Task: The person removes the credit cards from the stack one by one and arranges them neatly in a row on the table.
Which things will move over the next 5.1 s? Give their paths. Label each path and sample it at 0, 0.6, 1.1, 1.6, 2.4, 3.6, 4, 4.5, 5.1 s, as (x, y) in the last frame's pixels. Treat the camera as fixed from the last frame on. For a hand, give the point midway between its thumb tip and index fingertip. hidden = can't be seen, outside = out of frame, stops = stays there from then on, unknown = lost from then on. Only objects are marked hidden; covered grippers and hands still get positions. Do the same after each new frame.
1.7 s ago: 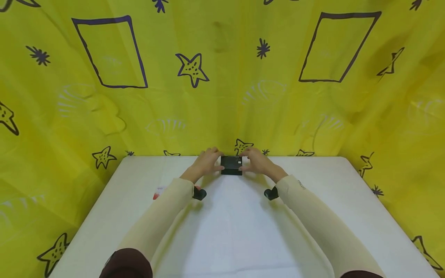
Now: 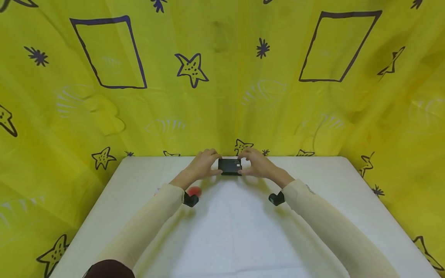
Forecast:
black credit card: (229, 165) (227, 169) (223, 173) (220, 178) (216, 187) (214, 191) stops
left hand: (225, 166) (222, 170) (219, 174) (215, 179) (212, 187) (209, 192) stops
right hand: (241, 167) (239, 171) (237, 174) (233, 180) (229, 187) (225, 193) stops

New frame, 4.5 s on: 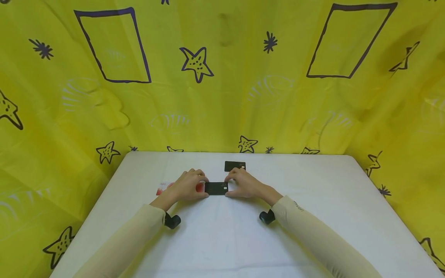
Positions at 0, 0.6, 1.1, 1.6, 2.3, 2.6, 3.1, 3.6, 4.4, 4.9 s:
left hand: (212, 190) (212, 190) (212, 190) (214, 186) (216, 171) (217, 169) (218, 168) (219, 169) (225, 167) (228, 166)
right hand: (229, 189) (228, 189) (228, 190) (227, 183) (233, 167) (234, 165) (234, 165) (234, 166) (240, 164) (243, 164)

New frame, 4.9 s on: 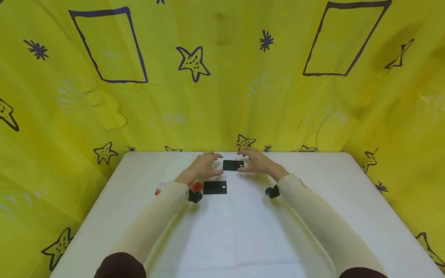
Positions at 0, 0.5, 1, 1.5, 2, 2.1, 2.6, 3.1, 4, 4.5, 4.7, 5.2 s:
right hand: (241, 163) (243, 164) (244, 166) (244, 167) (244, 167) (244, 167) (244, 167) (244, 167) (245, 164) (245, 163) (246, 163) (250, 166)

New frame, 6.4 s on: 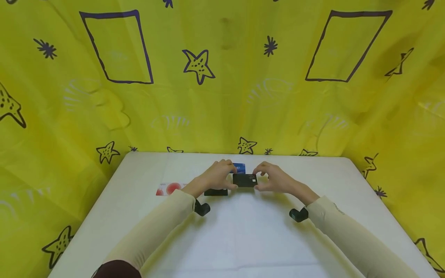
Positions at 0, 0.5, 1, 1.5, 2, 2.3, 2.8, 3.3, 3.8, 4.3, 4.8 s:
black credit card: (245, 180) (243, 181) (241, 184) (239, 187) stops
left hand: (240, 181) (239, 183) (236, 185) (235, 189) (235, 189) (235, 189) (235, 190) (235, 190) (235, 189) (236, 188) (236, 183)
right hand: (257, 182) (256, 183) (254, 186) (251, 188) (251, 189) (251, 189) (251, 189) (250, 189) (250, 189) (250, 188) (250, 181)

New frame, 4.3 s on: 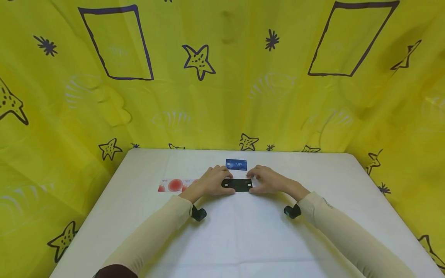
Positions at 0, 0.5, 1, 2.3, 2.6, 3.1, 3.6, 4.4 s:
left hand: (237, 185) (238, 179) (237, 176) (231, 165) stops
right hand: (251, 184) (251, 178) (251, 175) (247, 164) stops

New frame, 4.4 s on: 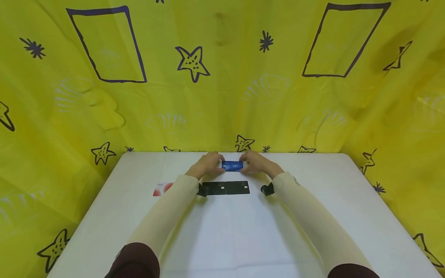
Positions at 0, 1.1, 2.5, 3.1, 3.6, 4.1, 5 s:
blue credit card: (232, 166) (233, 165) (233, 162) (235, 162) (242, 162) (251, 166) (263, 173)
left hand: (228, 167) (229, 167) (228, 163) (230, 163) (237, 164) (245, 168) (257, 175)
right hand: (243, 168) (243, 168) (243, 163) (246, 163) (253, 164) (262, 167) (275, 174)

